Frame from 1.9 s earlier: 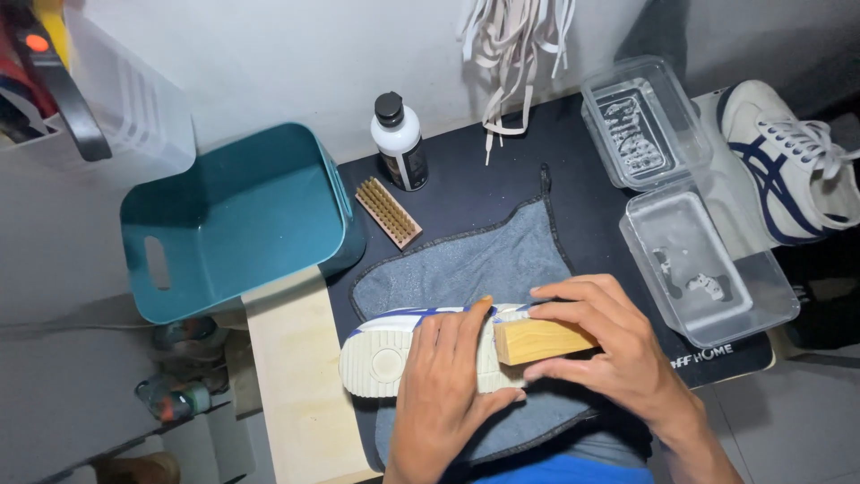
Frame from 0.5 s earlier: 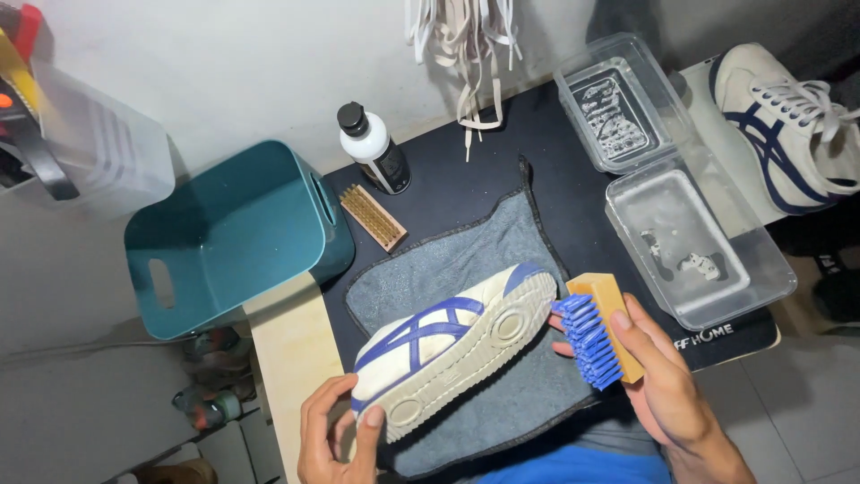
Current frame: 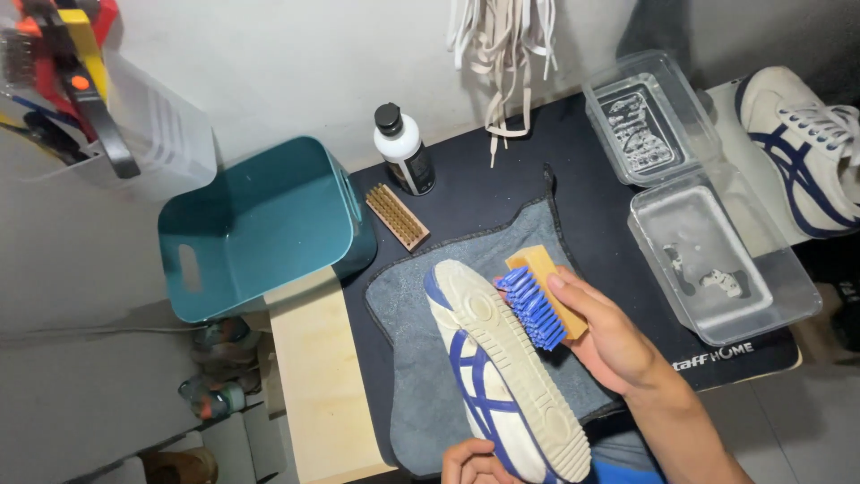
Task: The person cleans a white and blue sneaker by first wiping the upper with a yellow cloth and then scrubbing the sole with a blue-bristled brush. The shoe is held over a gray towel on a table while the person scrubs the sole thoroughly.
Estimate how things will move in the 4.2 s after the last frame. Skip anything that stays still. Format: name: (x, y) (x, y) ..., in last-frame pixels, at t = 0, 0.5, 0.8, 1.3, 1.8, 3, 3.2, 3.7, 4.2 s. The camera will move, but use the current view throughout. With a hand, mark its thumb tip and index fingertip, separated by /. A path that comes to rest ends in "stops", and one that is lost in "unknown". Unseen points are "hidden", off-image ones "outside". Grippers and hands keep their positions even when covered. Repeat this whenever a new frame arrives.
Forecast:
white and blue sneaker without laces: (508, 376) (543, 393) (525, 398) (518, 384) (513, 345) (506, 352) (507, 352) (507, 355) (508, 361)
wooden brush with blue bristles: (542, 297) (550, 322) (560, 337) (590, 326) (612, 292) (513, 267) (492, 276) (546, 270) (533, 303)
right hand: (552, 276)/(512, 271) (557, 315)/(531, 305) (574, 326)/(541, 314) (602, 317)/(566, 289) (632, 284)/(592, 249) (505, 262)/(498, 210) (483, 277)/(479, 225) (543, 271)/(534, 209) (523, 319)/(500, 259)

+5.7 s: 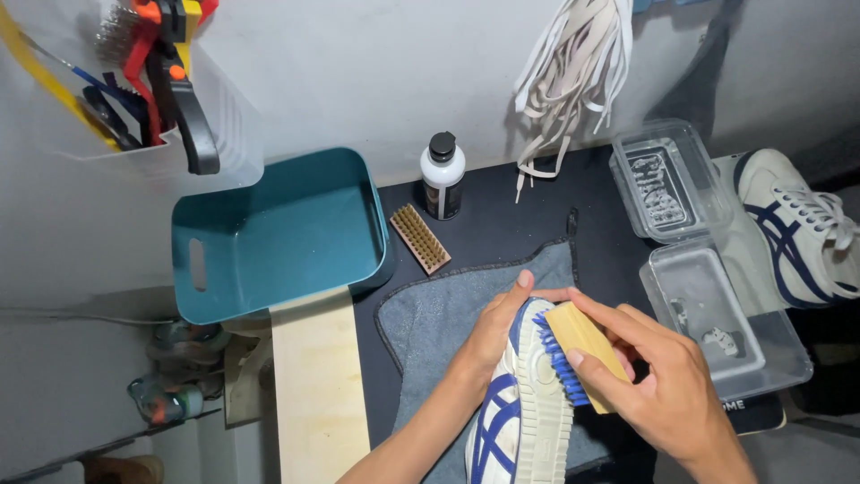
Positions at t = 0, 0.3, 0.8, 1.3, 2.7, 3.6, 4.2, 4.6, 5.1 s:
white and blue sneaker without laces: (524, 406) (520, 405) (514, 404) (509, 407) (510, 407) (499, 398) (441, 384) (439, 387) (433, 378)
wooden brush with blue bristles: (580, 356) (603, 329) (616, 379) (597, 373) (586, 348) (532, 315) (550, 337) (550, 326) (530, 332)
left hand: (530, 271)/(577, 295) (522, 267)/(586, 308) (522, 266)/(582, 295) (527, 271)/(581, 299) (453, 301)/(464, 323) (499, 468)/(492, 456) outside/(374, 379) (500, 396)/(466, 324) (495, 385)/(464, 312)
right hand: (576, 357)/(572, 296) (601, 327)/(598, 267) (611, 371)/(601, 309) (590, 375)/(594, 312) (589, 356)/(607, 287) (529, 316)/(526, 269) (545, 337)/(542, 292) (552, 334)/(560, 272) (520, 343)/(516, 289)

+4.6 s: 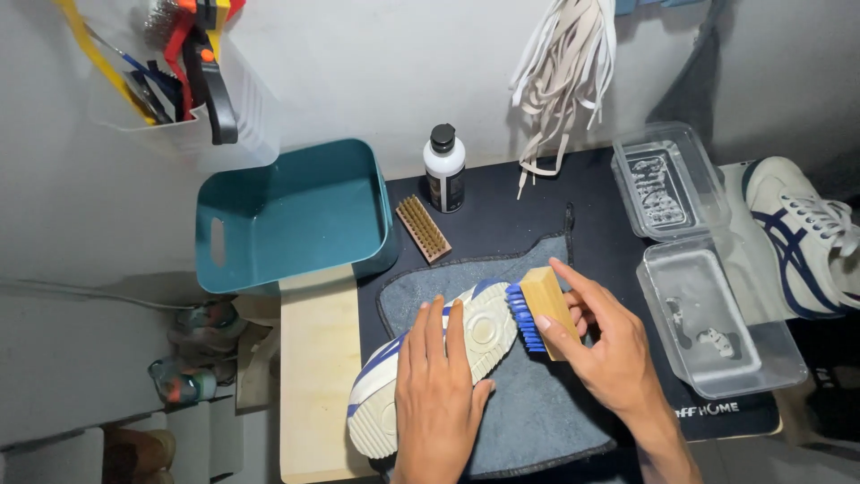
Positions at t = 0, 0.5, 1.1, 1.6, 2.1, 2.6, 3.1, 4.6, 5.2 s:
wooden brush with blue bristles: (542, 315) (521, 319) (518, 315) (504, 309) (521, 285) (550, 337) (546, 331) (544, 339) (544, 345)
right hand: (543, 322)/(553, 264) (511, 329)/(509, 277) (512, 328)/(508, 275) (498, 316)/(495, 266) (512, 294)/(515, 241) (546, 335)/(544, 281) (546, 326)/(547, 280) (543, 339)/(546, 291) (540, 347)/(551, 298)

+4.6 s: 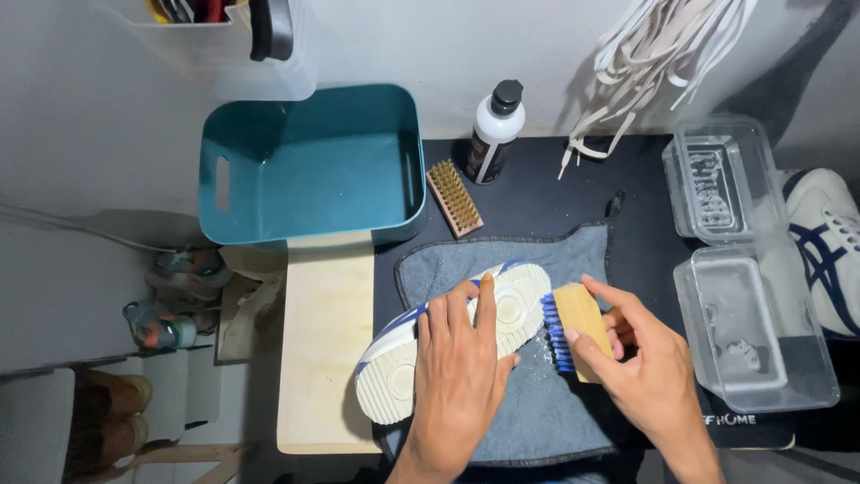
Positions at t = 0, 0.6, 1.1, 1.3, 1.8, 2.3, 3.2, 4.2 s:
wooden brush with blue bristles: (576, 332) (574, 338) (547, 297) (560, 328) (545, 295) (575, 307) (552, 292) (560, 340)
right hand: (576, 333)/(583, 282) (571, 340)/(587, 289) (538, 305)/(542, 252) (553, 342)/(556, 289) (533, 302)/(537, 248) (568, 318)/(572, 258) (548, 292)/(576, 248) (556, 347)/(578, 301)

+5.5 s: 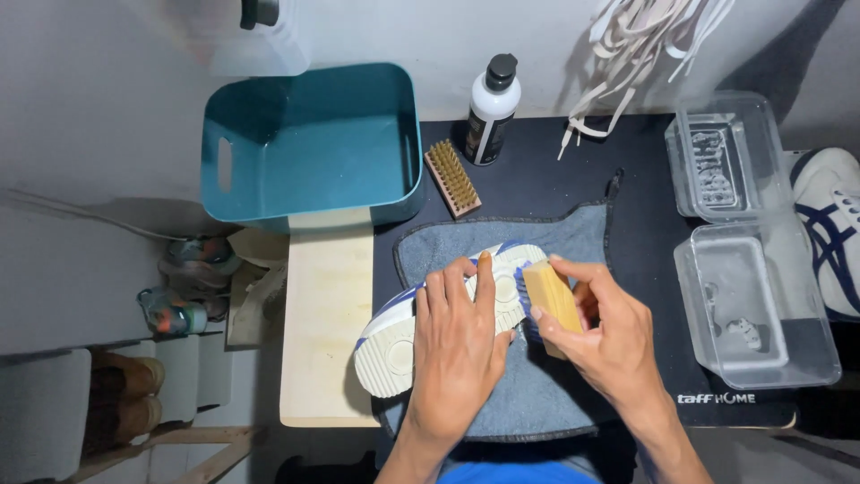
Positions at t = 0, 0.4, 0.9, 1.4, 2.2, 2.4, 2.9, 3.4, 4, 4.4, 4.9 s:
wooden brush with blue bristles: (548, 307) (575, 271) (570, 323) (553, 285) (559, 325) (575, 324) (565, 315) (551, 261) (567, 268) (566, 323) (550, 253)
right hand: (538, 313)/(554, 266) (571, 278)/(587, 227) (567, 326)/(578, 275) (546, 292)/(558, 242) (555, 324)/(576, 282) (574, 317)/(592, 271) (560, 309)/(582, 271) (542, 269)/(559, 220) (564, 268)/(582, 224) (566, 324)/(582, 280) (551, 255)/(568, 212)

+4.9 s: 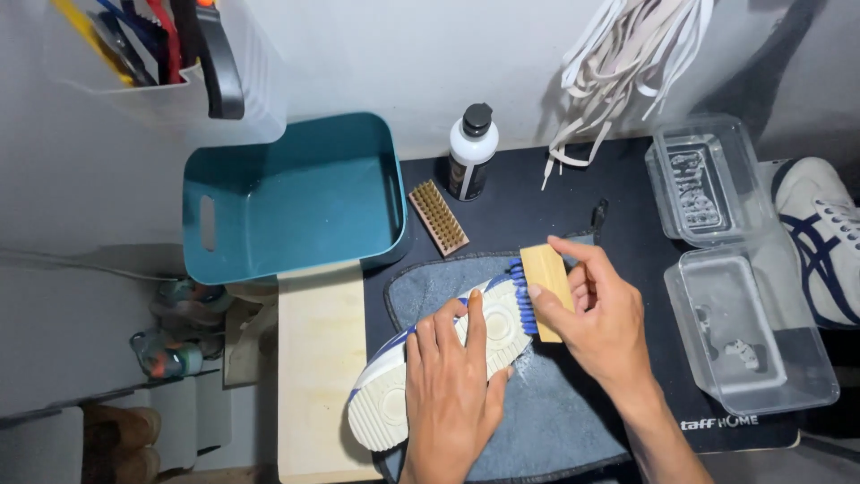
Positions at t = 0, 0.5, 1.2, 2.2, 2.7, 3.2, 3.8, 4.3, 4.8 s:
wooden brush with blue bristles: (542, 293) (593, 387) (735, 397) (754, 325) (785, 334) (820, 351) (842, 349) (584, 312) (555, 346)
right hand: (542, 296)/(556, 251) (596, 372)/(574, 335) (764, 391)/(748, 324) (737, 325)/(774, 296) (766, 334)/(815, 296) (813, 341)/outside (823, 345)/(858, 329) (581, 324)/(608, 267) (545, 352)/(566, 306)

